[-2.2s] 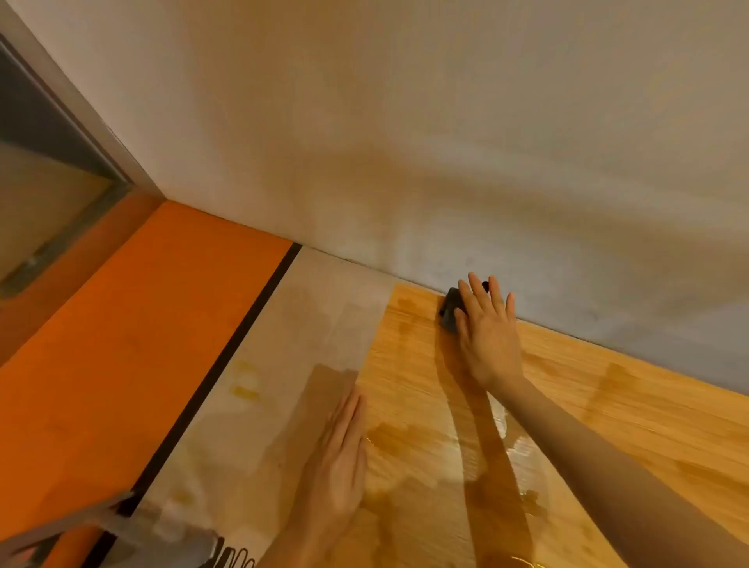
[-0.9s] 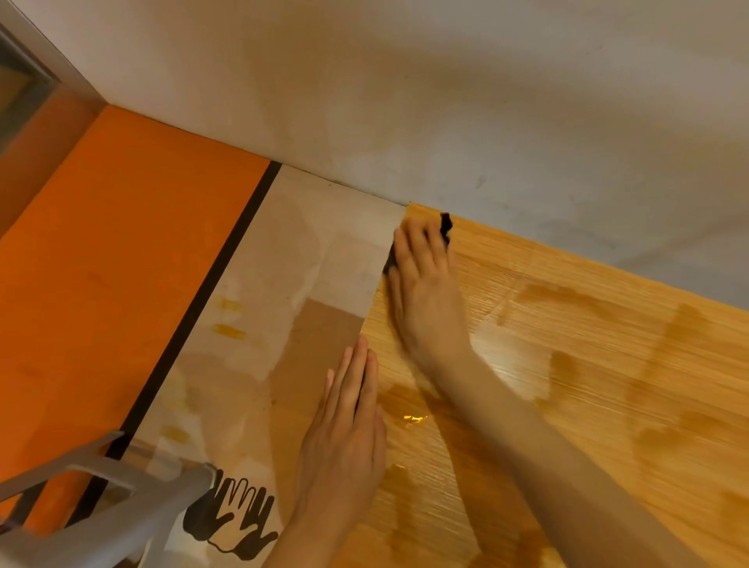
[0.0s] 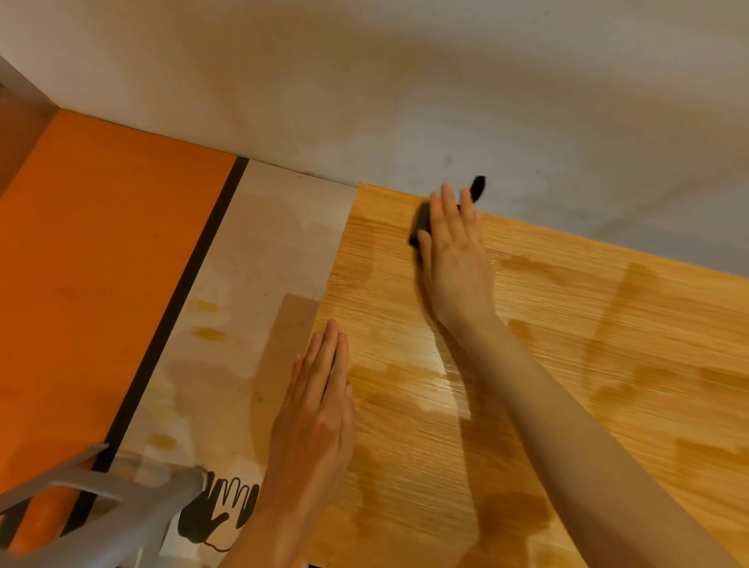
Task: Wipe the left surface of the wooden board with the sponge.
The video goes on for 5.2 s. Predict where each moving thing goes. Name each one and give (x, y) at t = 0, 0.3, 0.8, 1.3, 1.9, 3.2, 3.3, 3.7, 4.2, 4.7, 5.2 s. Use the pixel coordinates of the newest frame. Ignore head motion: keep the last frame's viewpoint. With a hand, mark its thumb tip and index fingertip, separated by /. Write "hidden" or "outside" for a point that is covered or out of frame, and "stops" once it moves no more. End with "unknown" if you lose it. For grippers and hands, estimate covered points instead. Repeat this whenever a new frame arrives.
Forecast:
dark gray sponge with black loop: (438, 225) (437, 233) (454, 253) (475, 343) (469, 368) (379, 392) (377, 390) (347, 400) (303, 388) (323, 377) (369, 379)
left hand: (345, 386)/(342, 335) (342, 387)/(340, 335) (344, 383)/(339, 331) (344, 386)/(335, 335) (343, 385)/(337, 334) (312, 451)/(286, 407) (314, 450)/(287, 406) (313, 455)/(287, 406) (290, 494)/(263, 446) (292, 497)/(264, 445) (289, 505)/(259, 447)
right hand: (426, 228)/(442, 191) (420, 235)/(444, 203) (437, 259)/(462, 224) (458, 350)/(473, 306) (453, 384)/(461, 335) (370, 414)/(360, 367) (375, 408)/(356, 370) (343, 425)/(323, 383) (303, 408)/(282, 373) (324, 396)/(303, 355) (367, 400)/(356, 352)

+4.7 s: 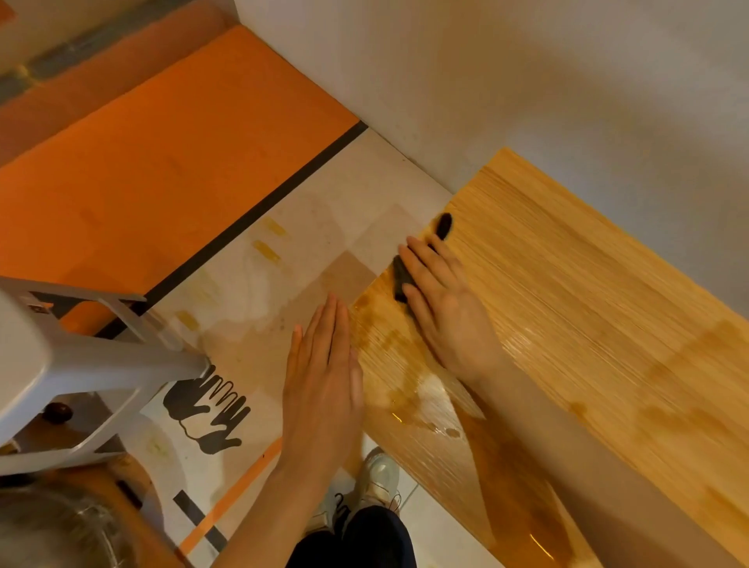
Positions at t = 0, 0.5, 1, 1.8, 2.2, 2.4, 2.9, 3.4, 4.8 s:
dark gray sponge with black loop: (417, 271) (453, 291) (485, 291) (457, 269) (358, 323) (435, 265) (383, 401) (412, 448) (312, 333)
left hand: (350, 350)/(339, 305) (348, 350)/(338, 301) (348, 350)/(337, 299) (317, 387)/(278, 347) (324, 387)/(282, 349) (320, 390)/(271, 359) (313, 395)/(278, 355) (325, 389)/(279, 354) (322, 388)/(277, 355)
right hand: (411, 285)/(408, 246) (445, 306)/(451, 266) (475, 299)/(493, 264) (454, 282)/(446, 246) (357, 336)/(341, 303) (430, 271)/(432, 235) (380, 423)/(358, 381) (407, 479)/(387, 426) (284, 342)/(308, 348)

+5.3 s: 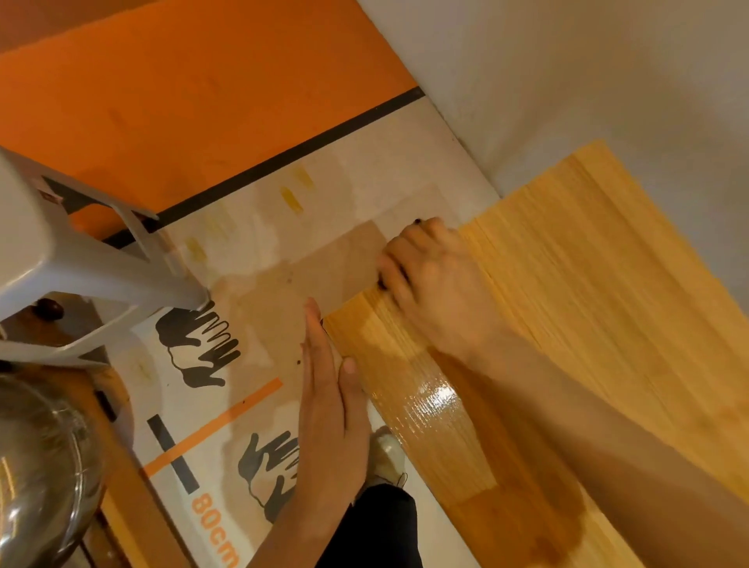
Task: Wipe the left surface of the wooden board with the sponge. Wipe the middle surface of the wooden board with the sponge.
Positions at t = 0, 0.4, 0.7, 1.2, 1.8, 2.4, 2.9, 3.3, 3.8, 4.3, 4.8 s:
dark gray sponge with black loop: (405, 256) (531, 176) (501, 209) (537, 175) (625, 173) (661, 213) (702, 264) (689, 307) (720, 306) (726, 321) (746, 349)
left hand: (349, 355)/(306, 302) (428, 313)/(420, 247) (490, 275)/(479, 212) (494, 269)/(476, 218) (549, 256)/(542, 202) (553, 256)/(534, 203) (551, 262)/(542, 205) (558, 267)/(550, 203) (573, 277)/(575, 212) (643, 317)/(661, 267) (652, 323)/(663, 271)
right hand: (387, 250)/(393, 269) (523, 156)/(515, 178) (493, 208)/(482, 196) (529, 178)/(522, 157) (621, 164)/(627, 153) (671, 194)/(656, 216) (713, 260)/(715, 238) (678, 323)/(690, 285) (705, 304)/(734, 269) (730, 326)/(737, 288) outside

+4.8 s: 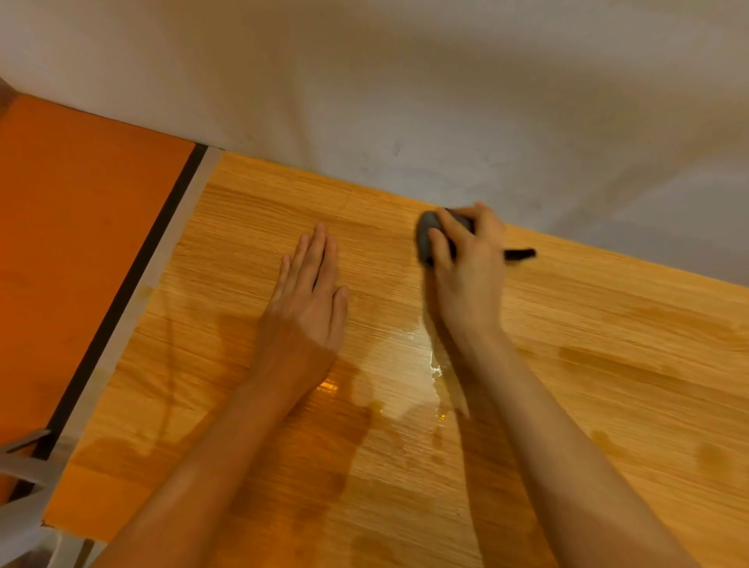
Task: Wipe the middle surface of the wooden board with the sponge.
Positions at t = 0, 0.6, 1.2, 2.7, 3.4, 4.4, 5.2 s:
dark gray sponge with black loop: (445, 238) (509, 258) (478, 234) (502, 255) (379, 321) (320, 382) (473, 428)
left hand: (343, 285)/(328, 233) (344, 284)/(327, 232) (342, 284)/(327, 232) (340, 285)/(326, 232) (255, 366)/(247, 310) stops
right hand: (436, 229)/(439, 213) (496, 262)/(520, 228) (463, 233)/(476, 204) (490, 258)/(508, 227) (358, 325)/(372, 284) (300, 395)/(315, 345) (459, 433)/(493, 399)

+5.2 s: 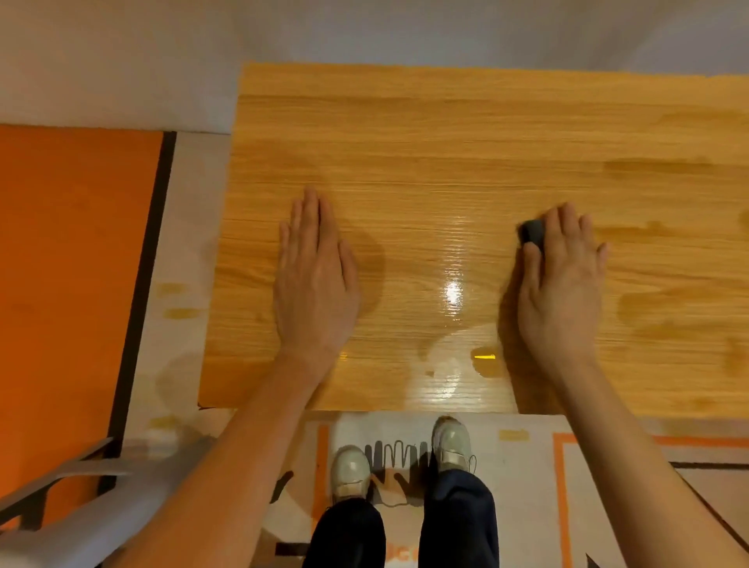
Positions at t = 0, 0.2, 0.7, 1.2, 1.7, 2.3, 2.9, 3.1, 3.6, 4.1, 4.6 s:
dark gray sponge with black loop: (548, 238) (449, 247) (426, 269) (467, 281) (522, 296) (554, 390) (396, 394) (395, 400) (338, 398) (405, 408) (644, 412)
left hand: (338, 237)/(315, 192) (339, 239)/(315, 194) (338, 239)/(316, 193) (359, 320)/(352, 265) (361, 318)/(353, 262) (361, 318)/(354, 265) (222, 366)/(227, 317) (218, 365)/(226, 317) (214, 359)/(226, 317) (220, 362)/(228, 318) (453, 350)/(451, 298)
right hand: (539, 242)/(558, 210) (437, 256)/(446, 218) (407, 278)/(418, 236) (452, 294)/(463, 251) (509, 309)/(519, 266) (545, 403)/(550, 352) (395, 407)/(402, 365) (392, 416)/(405, 375) (341, 400)/(328, 378) (416, 402)/(401, 384) (647, 419)/(658, 381)

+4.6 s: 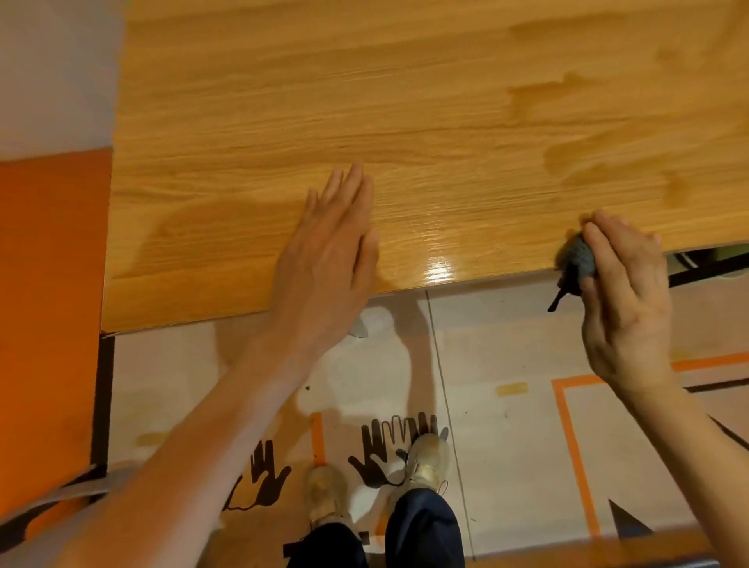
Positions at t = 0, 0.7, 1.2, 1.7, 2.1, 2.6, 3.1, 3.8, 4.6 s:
dark gray sponge with black loop: (589, 260) (682, 229) (668, 196) (601, 187) (483, 185) (605, 191) (578, 188) (525, 71) (513, 154)
left hand: (368, 223)/(359, 171) (407, 207)/(393, 159) (408, 211)/(394, 164) (404, 212)/(393, 165) (400, 214)/(389, 165) (422, 142)/(407, 88) (422, 136)/(403, 95) (422, 135)/(403, 100) (421, 159)/(407, 106)
right hand: (593, 267)/(595, 222) (678, 228)/(681, 195) (652, 201)/(652, 179) (591, 202)/(595, 166) (463, 206)/(472, 163) (590, 212)/(602, 163) (568, 219)/(571, 166) (516, 82)/(524, 47) (506, 170)/(494, 140)

